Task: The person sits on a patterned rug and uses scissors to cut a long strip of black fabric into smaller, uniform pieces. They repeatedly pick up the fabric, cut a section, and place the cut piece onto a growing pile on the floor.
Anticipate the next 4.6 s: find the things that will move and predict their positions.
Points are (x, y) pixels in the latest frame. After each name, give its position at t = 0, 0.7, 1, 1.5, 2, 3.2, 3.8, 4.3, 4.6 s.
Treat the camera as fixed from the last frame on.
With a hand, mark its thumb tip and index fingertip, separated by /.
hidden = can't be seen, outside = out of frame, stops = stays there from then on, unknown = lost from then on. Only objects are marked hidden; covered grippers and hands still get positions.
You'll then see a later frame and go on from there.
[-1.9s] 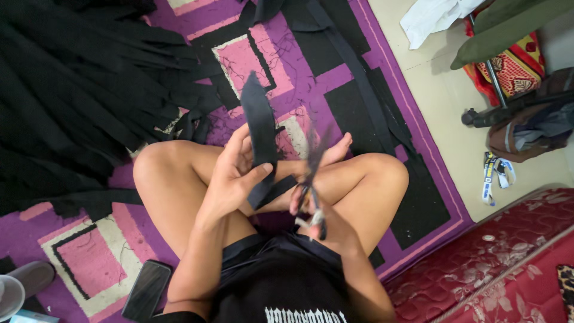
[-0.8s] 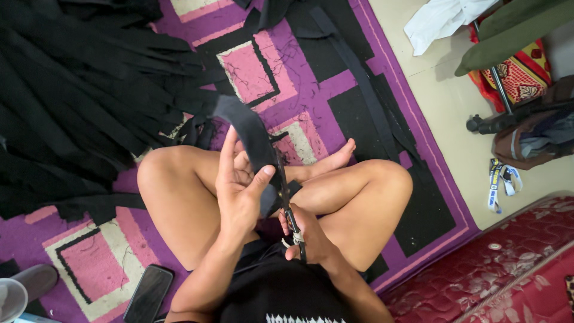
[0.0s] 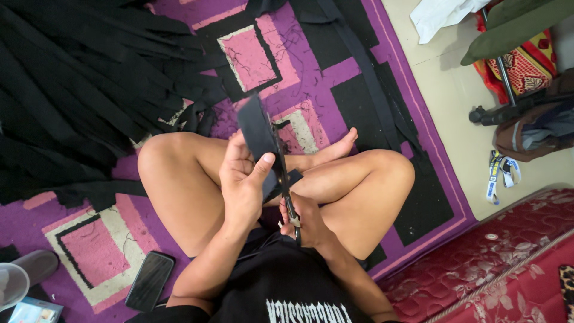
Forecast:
black fabric strip with frayed edge: (262, 144) (256, 142) (260, 141) (254, 135) (250, 131) (258, 132) (245, 125) (256, 128) (250, 126)
left hand: (274, 153)/(259, 125) (265, 155)/(247, 123) (268, 152)/(250, 126) (258, 148)/(253, 126) (257, 146)/(250, 131) (263, 150)/(247, 119) (254, 142)/(248, 117) (263, 149)/(259, 127) (259, 145)/(254, 126)
right hand: (283, 233)/(284, 209) (277, 226)/(286, 210) (281, 233)/(285, 209) (276, 226)/(284, 210) (270, 232)/(276, 207) (272, 222)/(282, 207) (272, 230)/(279, 206) (273, 224)/(282, 205) (272, 230)/(280, 207)

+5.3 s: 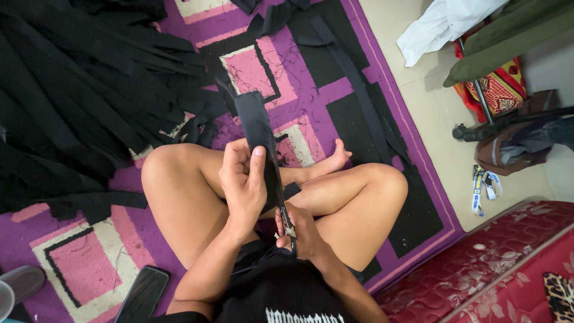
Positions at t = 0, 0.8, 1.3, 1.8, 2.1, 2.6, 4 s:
large scissors with yellow-black handles: (281, 199) (281, 199) (282, 195) (309, 182) (306, 178) (282, 206) (286, 202)
black fabric strip with frayed edge: (260, 139) (264, 142) (263, 141) (263, 142) (262, 144) (258, 149) (265, 151)
left hand: (259, 148)/(257, 145) (263, 148)/(259, 149) (262, 148)/(257, 151) (262, 151)/(256, 151) (263, 156)/(257, 152) (266, 169)/(253, 160) (274, 169)/(269, 155)
right hand: (280, 246)/(279, 220) (280, 244)/(273, 222) (269, 234)/(273, 219) (294, 221)/(296, 203) (304, 234)/(292, 198) (289, 264)/(272, 222) (277, 248)/(282, 225)

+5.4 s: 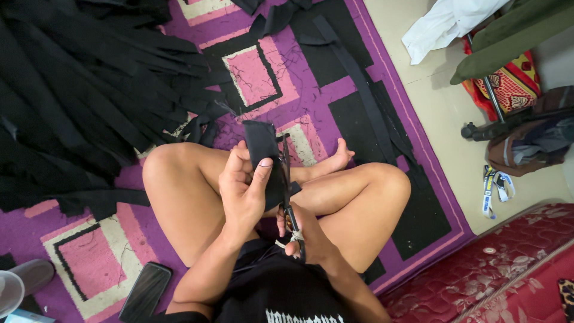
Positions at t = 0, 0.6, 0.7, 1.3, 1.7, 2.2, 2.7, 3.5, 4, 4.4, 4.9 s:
large scissors with yellow-black handles: (288, 199) (286, 201) (286, 201) (294, 189) (300, 142) (276, 122) (271, 129) stops
black fabric strip with frayed edge: (264, 153) (268, 156) (269, 157) (257, 155) (259, 177) (252, 161) (259, 168) (244, 214) (219, 256) (183, 205) (256, 111)
left hand: (269, 160)/(261, 158) (271, 162)/(264, 165) (271, 161)/(264, 166) (261, 161)/(257, 163) (265, 164)/(255, 157) (271, 168)/(255, 158) (276, 197)/(264, 157) (254, 238)/(246, 197) (210, 265)/(203, 254) (69, 156)/(62, 167) (177, 62)/(182, 61)
right hand: (293, 254)/(280, 220) (290, 252)/(270, 214) (288, 251)/(269, 214) (282, 222)/(287, 215) (295, 161)/(305, 166) (276, 144)/(280, 130) (274, 170)/(273, 170) (301, 201)/(297, 204) (295, 192)/(298, 174) (267, 270)/(269, 260) (357, 168)/(360, 165)

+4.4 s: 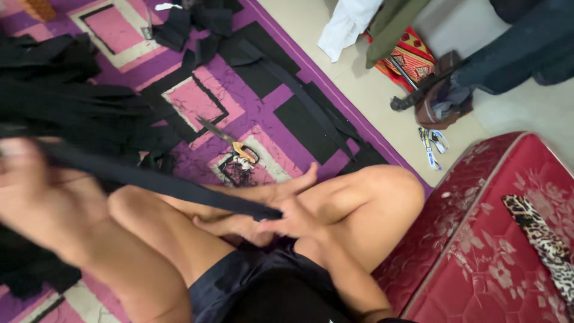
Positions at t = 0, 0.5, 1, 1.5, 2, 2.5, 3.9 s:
black fabric strip with frayed edge: (161, 183) (205, 109) (258, 92) (253, 77) (264, 92) (264, 89) (274, 77)
left hand: (40, 147)/(35, 159) (116, 82)/(120, 81) (242, 71)/(241, 71) (301, 100)/(298, 101) (225, 54)/(228, 51) (227, 38)/(234, 38) (171, 128)/(168, 127)
right hand: (259, 229)/(259, 223) (309, 135)/(311, 133) (322, 133)/(326, 131) (313, 138)/(309, 129) (334, 142)/(331, 136) (329, 142)/(334, 135) (304, 116)/(302, 105)

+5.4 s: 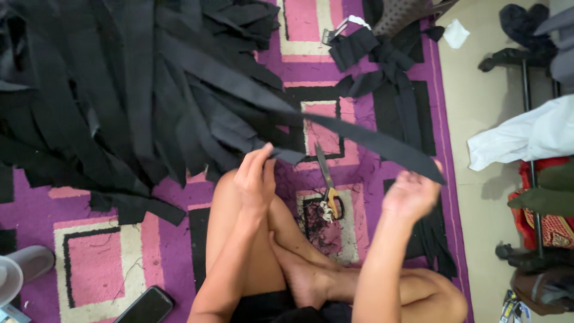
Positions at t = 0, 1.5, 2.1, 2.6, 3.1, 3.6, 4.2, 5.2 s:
long black fabric strip: (327, 123) (472, 310) (392, 197) (392, 193) (386, 179) (409, 163) stops
doubled black fabric strip: hidden hidden hidden hidden hidden hidden (214, 107) (262, 128)
left hand: (269, 159)/(266, 146) (377, 282)/(378, 275) (378, 130)/(379, 126) (381, 117)/(382, 114) (358, 142)/(362, 137) (241, 141)/(226, 138) (244, 147)/(234, 145) (269, 151)/(268, 137)
right hand: (432, 170)/(435, 165) outside (429, 286)/(428, 282) (424, 283)/(424, 282) (445, 286)/(450, 282) (307, 179)/(307, 169) (251, 152)/(254, 150) (330, 182)/(326, 182)

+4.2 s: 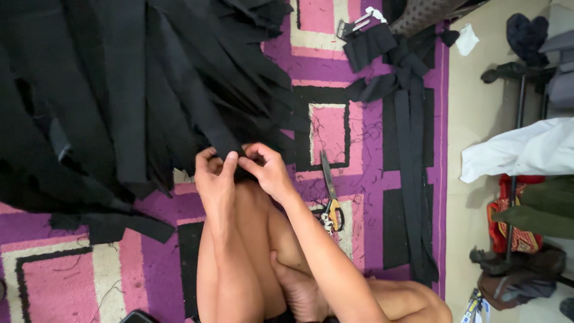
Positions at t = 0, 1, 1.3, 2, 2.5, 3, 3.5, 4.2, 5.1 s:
doubled black fabric strip: (199, 103) (254, 133) (301, 189) outside outside outside outside outside (386, 207)
left hand: (234, 154)/(221, 150) (266, 165)/(265, 147) (265, 169)/(266, 146) outside outside/(461, 306) outside outside outside (387, 169)/(390, 158)
right hand: (240, 159)/(243, 156) (330, 202)/(325, 200) (410, 259)/(404, 259) outside outside outside outside outside (402, 294)/(406, 289)

